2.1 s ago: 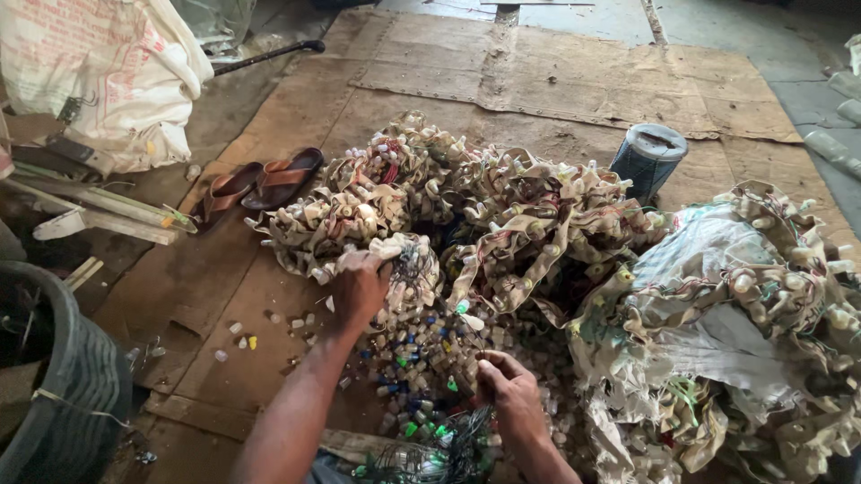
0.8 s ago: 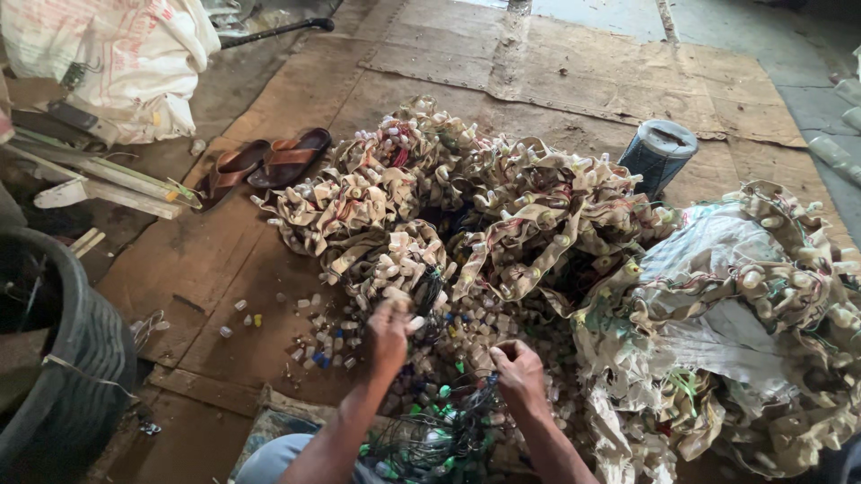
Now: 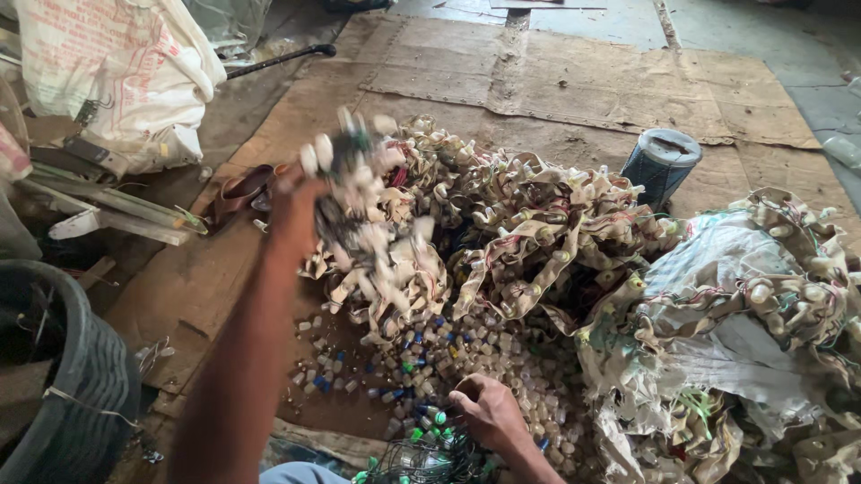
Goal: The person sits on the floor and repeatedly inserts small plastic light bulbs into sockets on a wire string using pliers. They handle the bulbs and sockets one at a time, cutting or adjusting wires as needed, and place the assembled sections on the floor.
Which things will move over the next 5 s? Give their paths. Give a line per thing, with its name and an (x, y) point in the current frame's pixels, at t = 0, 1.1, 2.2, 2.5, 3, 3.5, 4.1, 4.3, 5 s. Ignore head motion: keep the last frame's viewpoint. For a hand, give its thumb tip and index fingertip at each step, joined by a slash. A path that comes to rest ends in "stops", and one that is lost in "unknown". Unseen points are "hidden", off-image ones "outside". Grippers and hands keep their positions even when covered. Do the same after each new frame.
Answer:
green-bulb string lights: (420, 454) (441, 457) (392, 402) (351, 401) (354, 433) (360, 422) (353, 422) (356, 419) (359, 414)
white-bulb string lights: (357, 202) (347, 249) stops
left hand: (327, 186)/(333, 173) (430, 440)/(443, 422) (302, 377)/(299, 371) (270, 378)/(264, 361) (450, 442)/(436, 391) (451, 435)/(435, 393) (435, 401)/(434, 393) (442, 408)/(444, 392) (442, 406)/(443, 391)
right hand: (453, 394)/(460, 394) (500, 362)/(503, 344) (496, 387)/(494, 379) (471, 388)/(467, 389) (462, 406)/(455, 376) (460, 410)/(462, 391) (454, 413)/(452, 406) (461, 397)/(457, 394) (466, 391)/(459, 387)

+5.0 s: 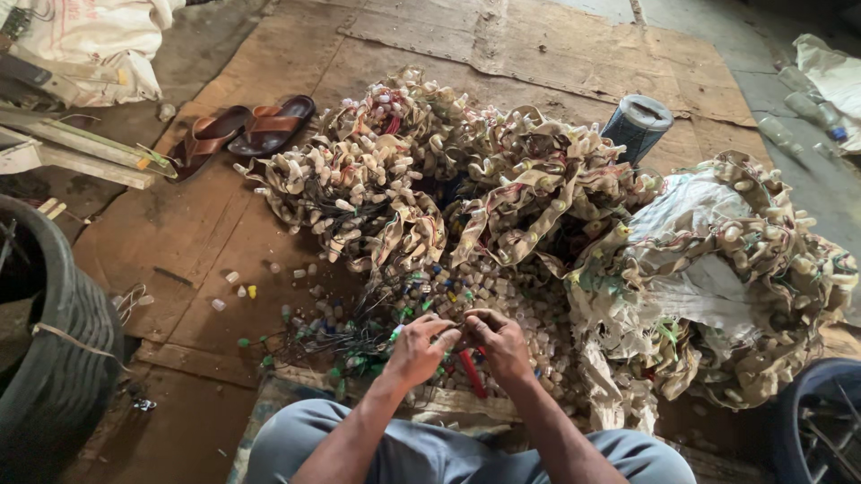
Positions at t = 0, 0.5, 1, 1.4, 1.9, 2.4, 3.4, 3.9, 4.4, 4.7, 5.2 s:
red-handled pliers: (474, 367) (474, 367) (474, 367) (474, 367) (502, 349) (453, 369) (437, 366) (438, 370) (432, 372) (433, 368) (434, 360)
left hand: (452, 333)/(450, 321) (435, 324)/(436, 320) (454, 342)/(454, 330) (440, 333)/(441, 329) (408, 306)/(410, 310) (382, 296)/(382, 292) (399, 304)/(398, 303) (394, 313)/(395, 309) stops
right hand: (474, 319)/(465, 317) (489, 325)/(488, 320) (485, 366)/(477, 361) (479, 343)/(488, 341) (508, 362)/(517, 370) (457, 400)/(448, 375) (450, 407)/(436, 385) (457, 400)/(446, 387) (446, 403)/(436, 388) (455, 397)/(444, 388) (438, 387)/(446, 379)

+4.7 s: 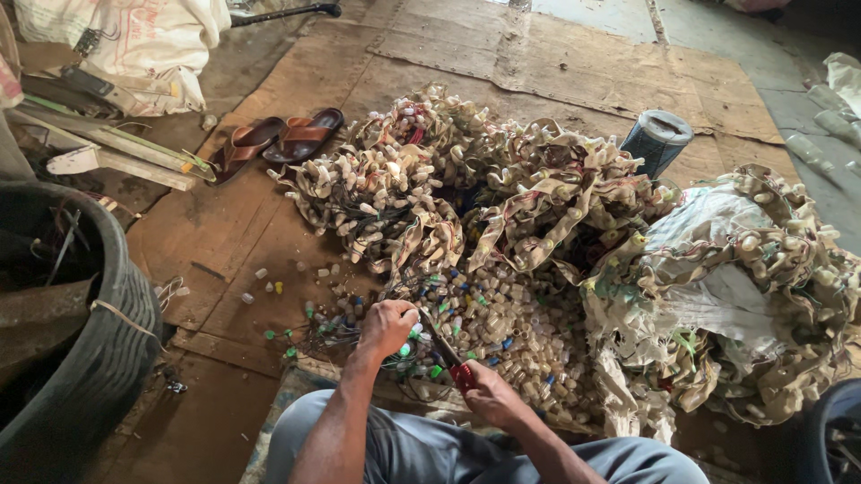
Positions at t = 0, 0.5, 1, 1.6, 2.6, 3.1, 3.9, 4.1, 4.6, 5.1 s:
red-handled pliers: (451, 359) (451, 352) (481, 341) (479, 360) (477, 390) (477, 390) (477, 390) (477, 390) (477, 390) (482, 353)
green-bulb string lights: (381, 339) (382, 339) (385, 342) (391, 339) (407, 344) stops
left hand: (415, 313)/(415, 309) (415, 310)/(417, 307) (425, 311)/(424, 316) (420, 323)/(418, 324) (424, 338)/(431, 332) (427, 336)/(435, 328) (425, 335)/(430, 328) (426, 337)/(430, 325) (439, 324)/(437, 322) (428, 312)/(429, 315)
right hand: (471, 391)/(461, 383) (455, 381)/(462, 374) (470, 345)/(471, 366) (466, 360)/(469, 367) (445, 336)/(443, 325) (450, 333)/(447, 326) (446, 331)/(444, 333) (453, 322)/(450, 334) (474, 358)/(483, 357) (480, 382)/(476, 367)

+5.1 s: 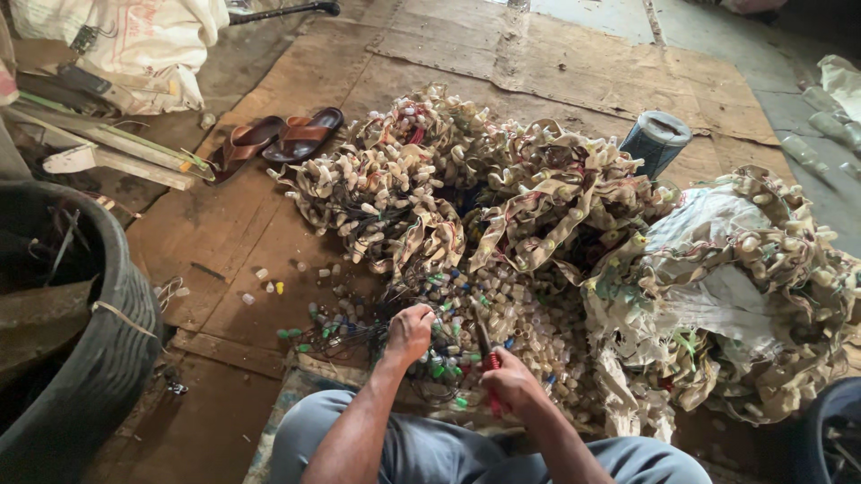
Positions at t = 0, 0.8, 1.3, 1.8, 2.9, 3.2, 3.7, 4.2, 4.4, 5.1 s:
red-handled pliers: (487, 355) (465, 369) (464, 361) (478, 355) (491, 384) (491, 384) (491, 384) (491, 384) (491, 384) (492, 340)
green-bulb string lights: (408, 346) (406, 343) (407, 346) (402, 335) (403, 337) (403, 324) (407, 328) (407, 334) stops
left hand: (431, 314)/(431, 316) (433, 321)/(435, 320) (433, 322)/(435, 319) (431, 317)/(431, 315) (421, 340)/(430, 334) (416, 341)/(426, 332) (409, 336)/(420, 312) (444, 329)/(444, 324) (440, 322)/(437, 319) (431, 306)/(429, 305)
right hand: (483, 384)/(478, 368) (463, 406)/(465, 389) (453, 371)/(460, 385) (472, 366)/(470, 368) (441, 360)/(445, 351) (428, 352)/(429, 341) (477, 329)/(472, 330) (471, 336)/(471, 330) (499, 376)/(503, 369) (494, 368)/(490, 360)

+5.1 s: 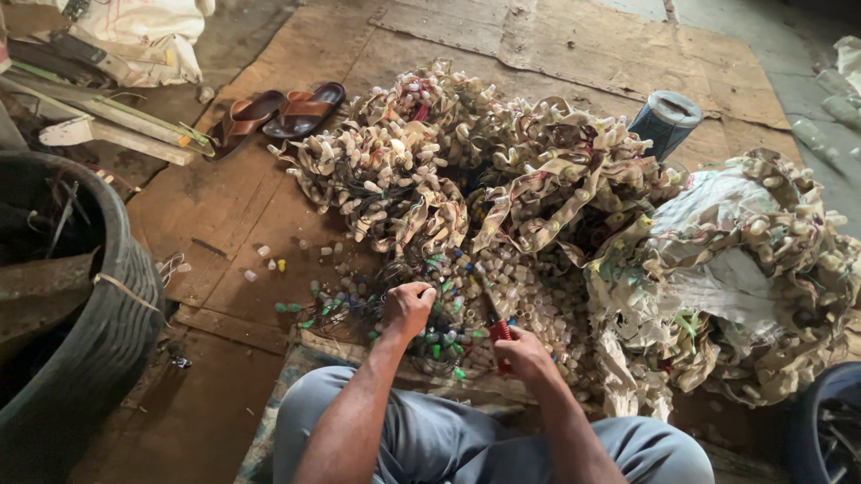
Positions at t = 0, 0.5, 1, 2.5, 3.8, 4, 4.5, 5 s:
red-handled pliers: (496, 321) (463, 336) (465, 334) (473, 352) (475, 351) (473, 351) (485, 329) (465, 344)
left hand: (434, 288)/(432, 287) (430, 288)/(426, 293) (435, 294)/(432, 292) (431, 321)/(434, 323) (447, 313)/(441, 315) (447, 315)/(443, 311) (442, 305)/(438, 307) (435, 297)/(430, 302)
right hand: (496, 349)/(492, 342) (471, 371)/(464, 359) (469, 358)/(471, 347) (478, 354)/(485, 351) (480, 347)/(492, 351) (485, 368)/(496, 369) (485, 348)/(481, 344) (479, 388)/(468, 368)

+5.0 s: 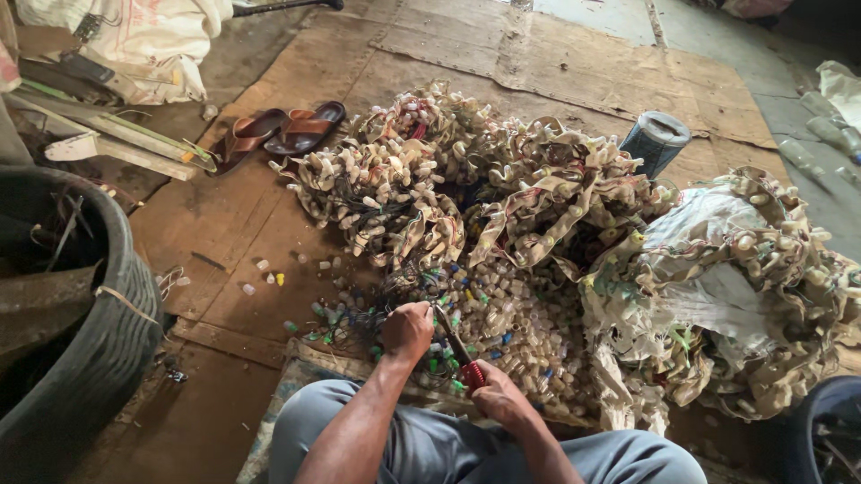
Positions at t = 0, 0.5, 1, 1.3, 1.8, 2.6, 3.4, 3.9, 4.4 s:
red-handled pliers: (461, 355) (460, 357) (459, 351) (474, 360) (481, 345) (475, 344) (468, 350) (467, 352) (457, 358)
left hand: (432, 308)/(427, 314) (433, 311)/(428, 318) (434, 311)/(428, 319) (428, 305)/(427, 307) (398, 350)/(399, 351) (410, 354)/(407, 356) (429, 307)/(429, 305) (417, 310)/(407, 276) (424, 316)/(419, 281)
right hand: (476, 399)/(465, 379) (466, 397)/(462, 381) (458, 374)/(464, 370) (467, 354)/(462, 365) (480, 351)/(473, 350) (470, 355)/(465, 358) (462, 363)/(457, 362) (471, 380)/(465, 367) (457, 385)/(461, 373)

